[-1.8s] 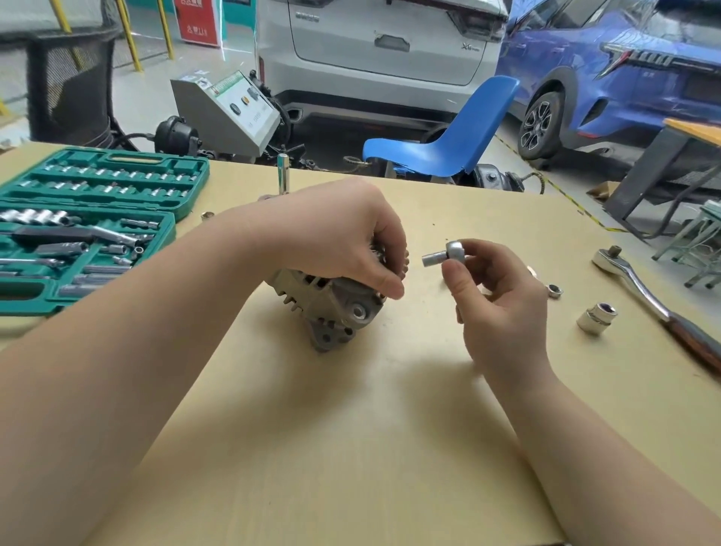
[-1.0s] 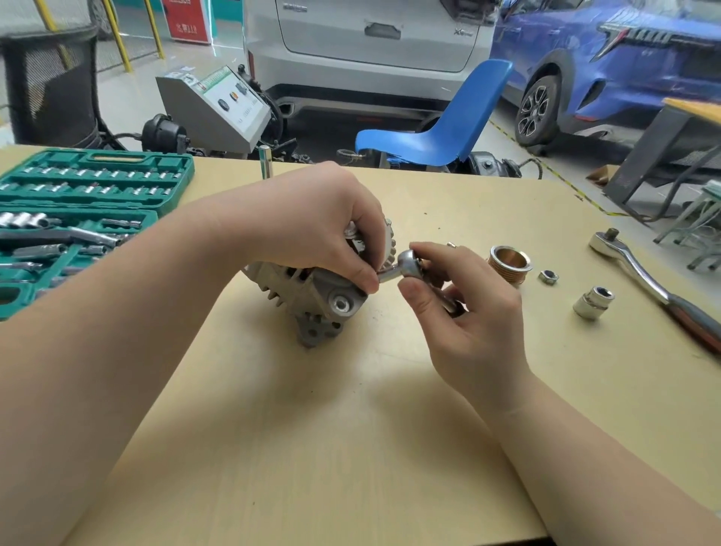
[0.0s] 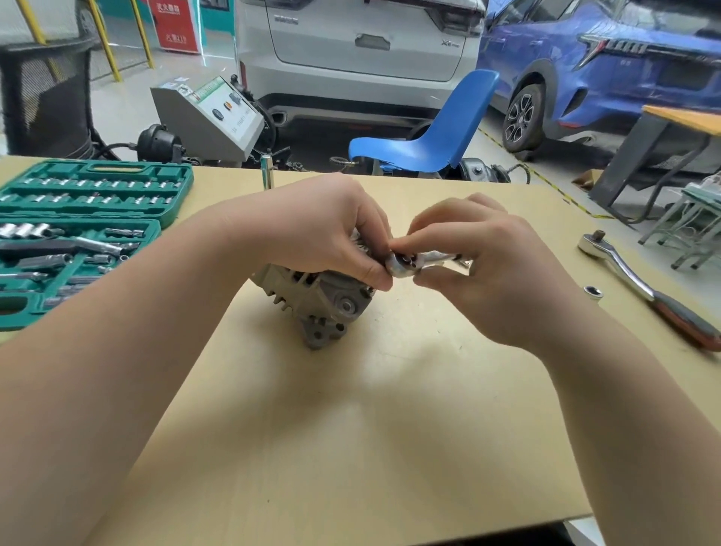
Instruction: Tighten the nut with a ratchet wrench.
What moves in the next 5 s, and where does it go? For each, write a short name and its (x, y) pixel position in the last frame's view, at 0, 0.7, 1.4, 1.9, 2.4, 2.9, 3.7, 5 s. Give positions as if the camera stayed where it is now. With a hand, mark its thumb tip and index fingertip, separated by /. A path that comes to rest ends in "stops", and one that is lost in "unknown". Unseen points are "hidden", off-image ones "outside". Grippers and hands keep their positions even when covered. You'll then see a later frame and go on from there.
small ratchet wrench with dark green handle: (453, 260) (448, 255) (437, 259) (452, 302) (441, 325) (435, 333) (450, 315) (470, 294)
gray metal alternator: (319, 281) (317, 281) (316, 280) (310, 275) (307, 278) (308, 280) (309, 282) (334, 274)
left hand: (397, 280)/(408, 273) (401, 285)/(409, 278) (398, 283)/(403, 280) (345, 249)/(394, 241) (386, 284)/(403, 249) (389, 285)/(414, 231) (391, 283)/(408, 232) (404, 264)/(416, 231)
right hand: (418, 276)/(393, 247) (410, 274)/(401, 249) (393, 274)/(417, 274) (378, 280)/(415, 276) (365, 274)/(414, 284) (361, 275)/(412, 287) (371, 283)/(407, 274) (395, 260)/(425, 256)

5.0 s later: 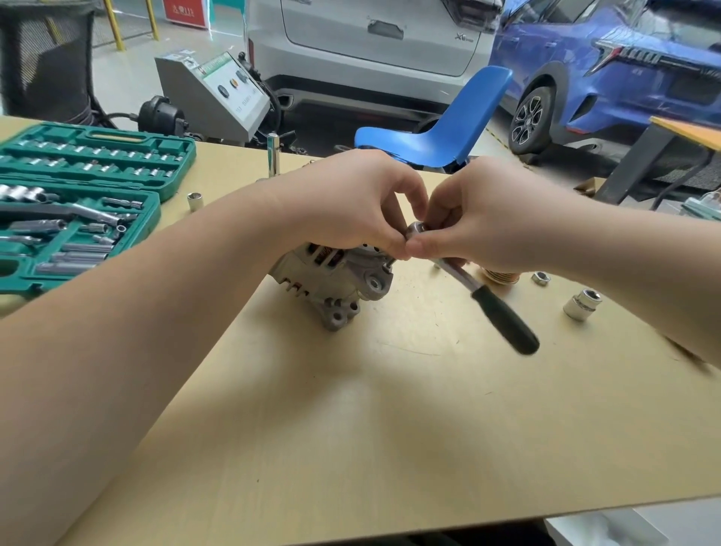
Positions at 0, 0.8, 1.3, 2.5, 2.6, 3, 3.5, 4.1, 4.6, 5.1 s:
small ratchet wrench with dark green handle: (473, 287) (471, 286) (473, 270) (427, 307) (469, 287) (456, 301) (454, 304) (421, 237) (418, 235) (469, 290)
left hand: (408, 253)/(423, 220) (419, 248)/(409, 245) (417, 250)/(416, 242) (411, 259)/(405, 250) stops
right hand: (400, 248)/(430, 247) (398, 246)/(436, 251) (400, 252)/(430, 244) (378, 245)/(425, 262) (393, 256)/(432, 253) (383, 251)/(434, 261) (385, 253)/(434, 262) (402, 262)/(431, 244) (399, 255)/(428, 244) (388, 249)/(424, 250)

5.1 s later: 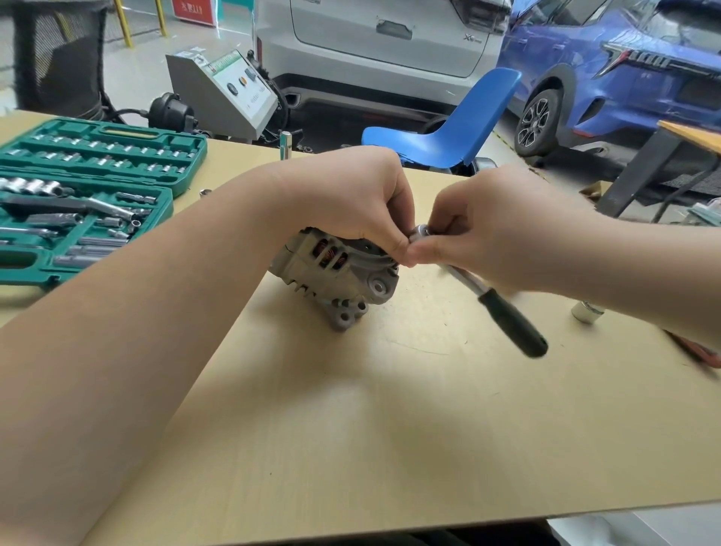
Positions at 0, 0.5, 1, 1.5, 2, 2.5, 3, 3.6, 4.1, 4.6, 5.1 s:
small ratchet wrench with dark green handle: (482, 290) (477, 262) (482, 290) (470, 301) (471, 301) (476, 296) (483, 286) (432, 236) (432, 237) (436, 237) (428, 240)
right hand: (403, 248)/(437, 250) (419, 250)/(419, 232) (398, 248)/(437, 252) (398, 252)/(440, 259) (395, 252)/(438, 259) (400, 257)/(439, 255) (403, 256)/(436, 252) (418, 259)/(440, 242) (421, 252)/(435, 239) (419, 256)/(434, 237) (421, 255)/(430, 234)

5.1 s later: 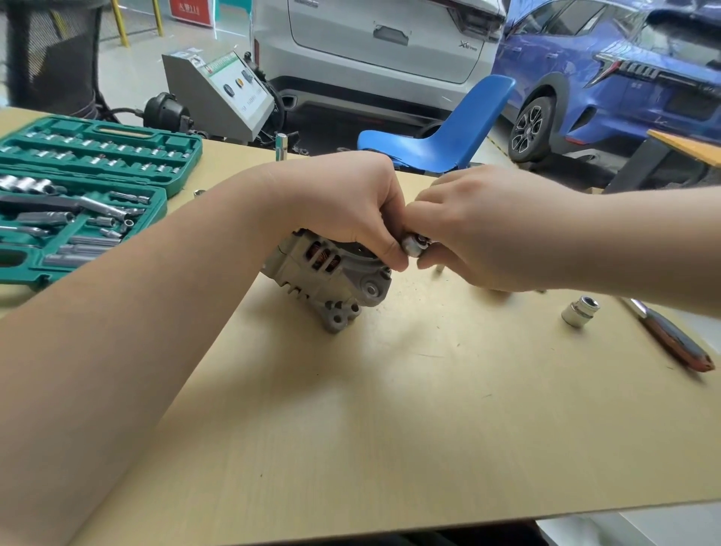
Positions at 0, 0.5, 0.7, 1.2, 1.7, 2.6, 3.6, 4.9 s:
small ratchet wrench with dark green handle: (421, 243) (423, 240) (456, 308) (459, 306) (464, 303) (458, 310) (439, 314) (423, 239)
right hand: (414, 258)/(424, 238) (415, 261)/(428, 245) (387, 251)/(431, 269) (386, 253)/(429, 267) (390, 251)/(431, 263) (384, 254)/(427, 266) (381, 247)/(424, 269) (403, 261)/(428, 254)

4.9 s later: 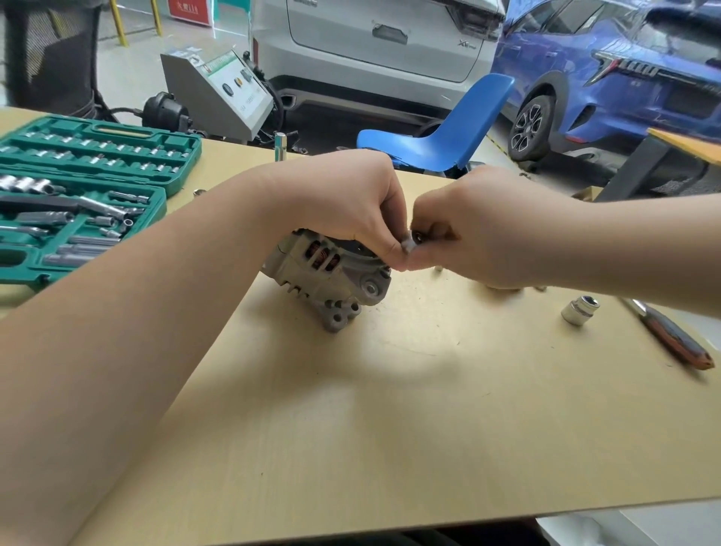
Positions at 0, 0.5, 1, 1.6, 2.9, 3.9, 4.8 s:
small ratchet wrench with dark green handle: (422, 238) (424, 239) (468, 285) (470, 293) (452, 310) (469, 290) (454, 290)
right hand: (402, 260)/(427, 253) (404, 261)/(428, 249) (394, 257)/(427, 259) (392, 257)/(428, 258) (383, 249)/(426, 267) (396, 254)/(426, 255) (424, 275)/(418, 246)

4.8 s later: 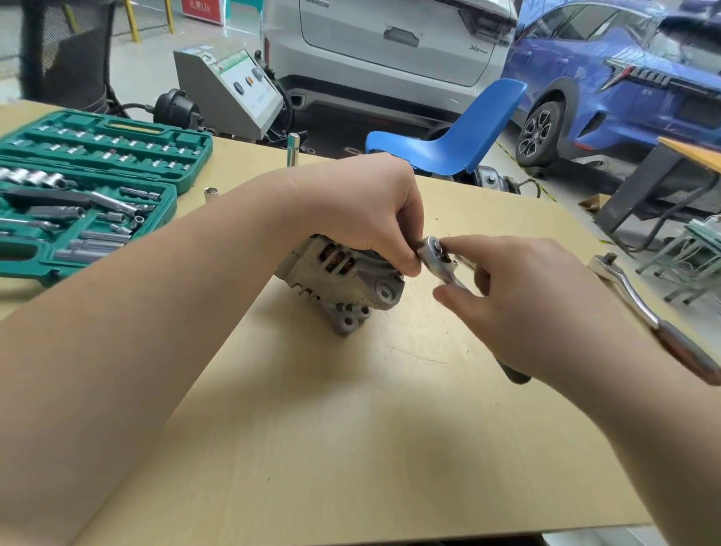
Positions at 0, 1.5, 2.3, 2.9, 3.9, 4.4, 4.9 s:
small ratchet wrench with dark green handle: (467, 298) (453, 267) (440, 270) (450, 336) (431, 329) (434, 326) (445, 331)
left hand: (425, 261)/(420, 254) (466, 254)/(425, 264) (434, 286)/(422, 271) (421, 283)/(421, 268) (419, 286)/(426, 265) (420, 289)/(427, 269) (419, 288)/(424, 274)
right hand: (437, 282)/(431, 252) (417, 272)/(416, 254) (429, 271)/(424, 265) (410, 267)/(426, 279) (390, 261)/(425, 275) (393, 258)/(428, 275) (391, 261)/(437, 279)

